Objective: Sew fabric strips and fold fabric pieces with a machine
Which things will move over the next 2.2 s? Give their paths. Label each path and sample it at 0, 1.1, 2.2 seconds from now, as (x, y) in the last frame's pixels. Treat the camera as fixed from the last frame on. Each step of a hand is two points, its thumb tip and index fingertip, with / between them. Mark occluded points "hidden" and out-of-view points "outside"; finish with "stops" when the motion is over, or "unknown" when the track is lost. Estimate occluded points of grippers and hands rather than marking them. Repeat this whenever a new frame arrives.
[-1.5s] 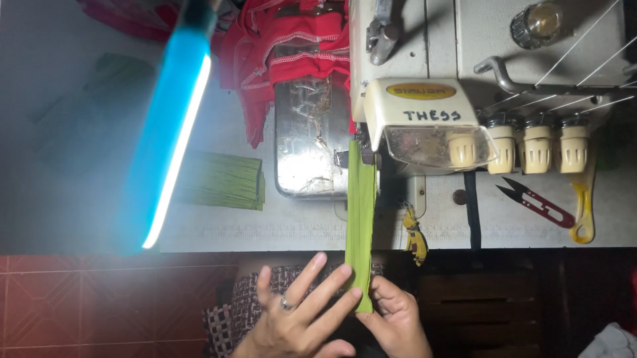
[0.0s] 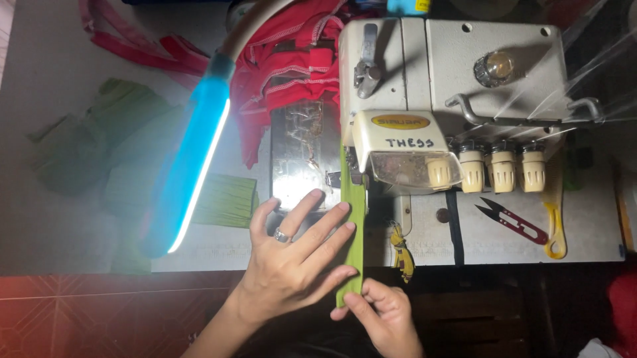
green fabric strip: (351, 227) (345, 133) (349, 125)
left hand: (357, 264)/(348, 228) (340, 164)/(335, 134) (318, 266)/(311, 263)
right hand: (346, 296)/(340, 308) (365, 233)/(358, 278) (350, 240)/(301, 239)

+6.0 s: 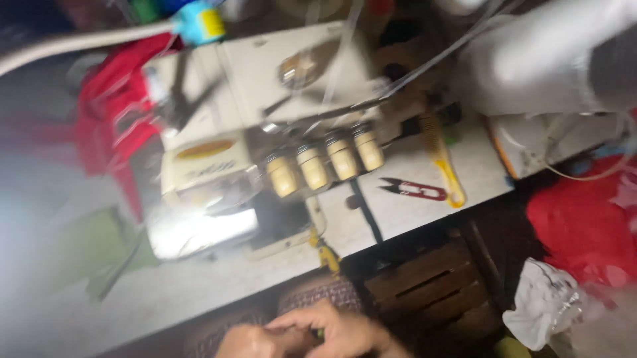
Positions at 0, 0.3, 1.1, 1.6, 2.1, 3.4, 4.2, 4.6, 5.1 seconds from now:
green fabric strip: (318, 334) (274, 305) (271, 268) (258, 274) (256, 273) (249, 282) (271, 251) (277, 247) (281, 208)
left hand: (300, 357)/(304, 340) (249, 339)/(242, 318) (209, 296)/(195, 309) (205, 311)/(200, 315) (172, 320)/(173, 316) (190, 313)/(184, 325) (206, 252)/(202, 242) (242, 200)/(242, 199) (282, 226)/(264, 191)
right hand: outside/(272, 325) (302, 305)/(304, 299) (307, 253)/(315, 224) (297, 276)/(292, 268) (284, 261)/(295, 265) (289, 261)/(299, 255) (313, 276)/(317, 258) (290, 310)/(303, 311) (294, 316)/(298, 313)

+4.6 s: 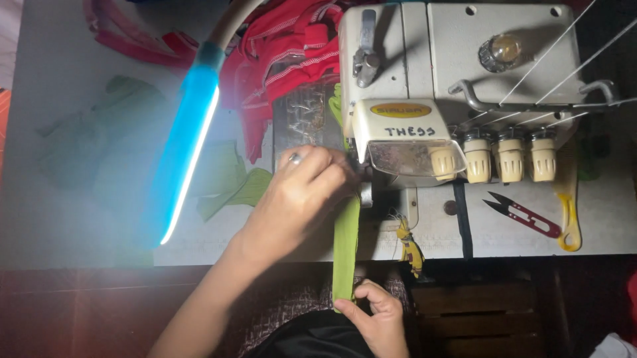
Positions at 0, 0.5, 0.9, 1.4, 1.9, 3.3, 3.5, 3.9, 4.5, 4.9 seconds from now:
green fabric strip: (336, 104) (336, 104) (336, 104) (336, 104) (287, 103) (270, 88) stops
green fabric strip: (345, 239) (353, 199) (342, 232) (334, 197) (327, 149) (320, 105) stops
green fabric strip: (239, 191) (239, 191) (239, 191) (239, 191) (239, 191) (331, 268) (333, 255) (323, 252) (318, 258) (316, 257)
left hand: (342, 187)/(343, 187) (366, 224)/(364, 185) (352, 245)/(349, 207) (337, 238)/(335, 221) (355, 197)/(331, 171) (298, 275)/(287, 269) (292, 251)/(282, 247) (293, 274)/(276, 260) (266, 268)/(260, 273) (268, 261)/(259, 270)
right hand: (337, 302)/(349, 308) (344, 311)/(349, 310) (340, 306)/(349, 306) (350, 252)/(356, 227) (382, 232)/(368, 212) (361, 278)/(368, 271) (378, 259)/(381, 245) (359, 277)/(381, 259) (360, 265)/(362, 265) (356, 258)/(369, 262)

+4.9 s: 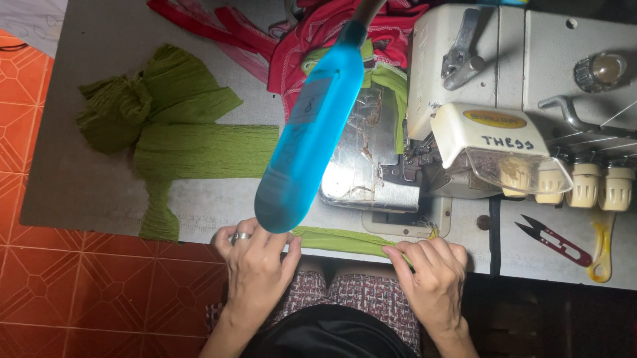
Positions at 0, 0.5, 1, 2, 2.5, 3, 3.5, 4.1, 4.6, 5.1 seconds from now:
green fabric strip: (344, 241) (351, 247) (385, 244) (390, 223) (389, 219) (395, 236) (387, 205) (366, 141) (385, 144) (385, 144)
green fabric strip: hidden hidden hidden hidden hidden hidden hidden hidden (242, 170) (219, 169)
left hand: (296, 239)/(286, 246) (310, 231)/(309, 230) (401, 187)/(395, 188) (371, 301)/(367, 296) (373, 301)/(376, 292) (391, 263)/(391, 233) (377, 245)/(379, 216) (369, 176)/(372, 137) (254, 99)/(250, 86) (223, 152)/(228, 155)
right hand: (384, 247)/(397, 253) (389, 270)/(394, 268) (354, 296)/(366, 299) (377, 292)/(361, 275) (376, 302)/(366, 283) (378, 308)/(382, 324) (378, 257)/(374, 266) (388, 205)/(391, 245) (350, 291)/(365, 321) (325, 294)/(349, 322)

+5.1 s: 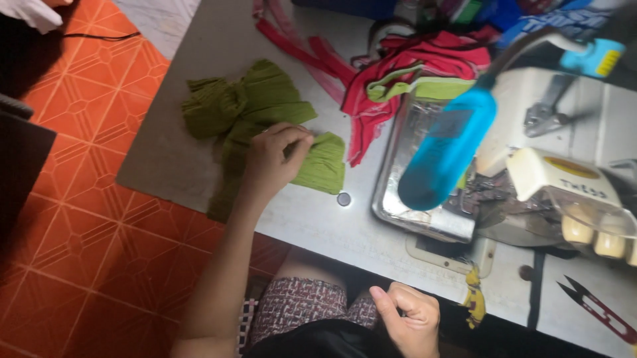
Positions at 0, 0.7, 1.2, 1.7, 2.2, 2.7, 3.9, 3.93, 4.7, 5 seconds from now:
green fabric strip: (304, 156) (234, 99) (359, 213) (371, 230) (387, 236) (366, 244) (361, 251) (362, 250) (435, 263) (445, 256)
left hand: (310, 142)/(311, 146) (224, 93)/(230, 112) (399, 251)/(393, 249) (340, 240)/(347, 220) (350, 222)/(349, 224) (323, 241)/(329, 239) (316, 232)/(311, 222) (316, 232)/(312, 225) (466, 203)/(463, 208) (465, 257)/(487, 214)
right hand: (376, 289)/(395, 320) (297, 212)/(311, 171) (425, 288)/(423, 272) (389, 267)/(408, 245) (437, 266)/(441, 264) (395, 288)/(412, 269) (411, 271)/(416, 267) (411, 271)/(417, 269) (390, 324)/(403, 332) (393, 336)/(407, 328)

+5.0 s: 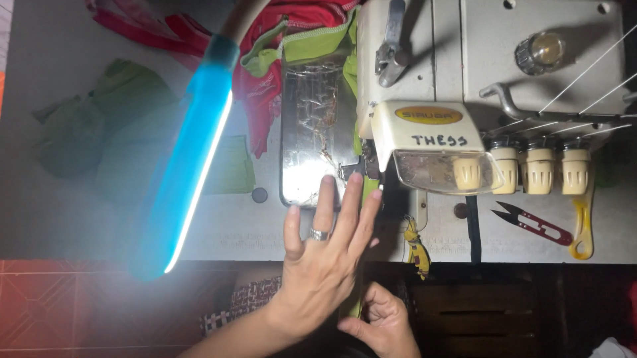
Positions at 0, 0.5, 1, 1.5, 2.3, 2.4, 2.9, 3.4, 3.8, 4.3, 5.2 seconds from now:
green fabric strip: (314, 43) (314, 43) (314, 43) (314, 43) (314, 43) (314, 43) (314, 43) (310, 31) (299, 8) stops
green fabric strip: (364, 234) (356, 231) (357, 227) (356, 222) (353, 227) (353, 217) (335, 166) (346, 148) (286, 93) stops
green fabric strip: (219, 165) (219, 165) (219, 165) (219, 165) (219, 165) (219, 165) (219, 165) (219, 165) (219, 165) (182, 169) (289, 228)
left hand: (375, 234)/(377, 188) (349, 283)/(352, 244) (346, 309)/(344, 308) (348, 317)/(349, 310) (353, 274)/(349, 229) (349, 263)/(347, 230) (331, 208)/(319, 182) (272, 68)/(284, 46) (209, 166)/(195, 145) (233, 165)/(221, 155) (318, 264)/(319, 250)
right hand: (339, 324)/(351, 311) (348, 313)/(358, 303) (357, 307)/(348, 290) (361, 307)/(351, 303) (346, 300)/(348, 316) (348, 283)/(351, 300) (352, 213)/(356, 254) (351, 265)/(353, 302) (322, 280)/(332, 315) (320, 285)/(331, 316) (334, 266)/(335, 247)

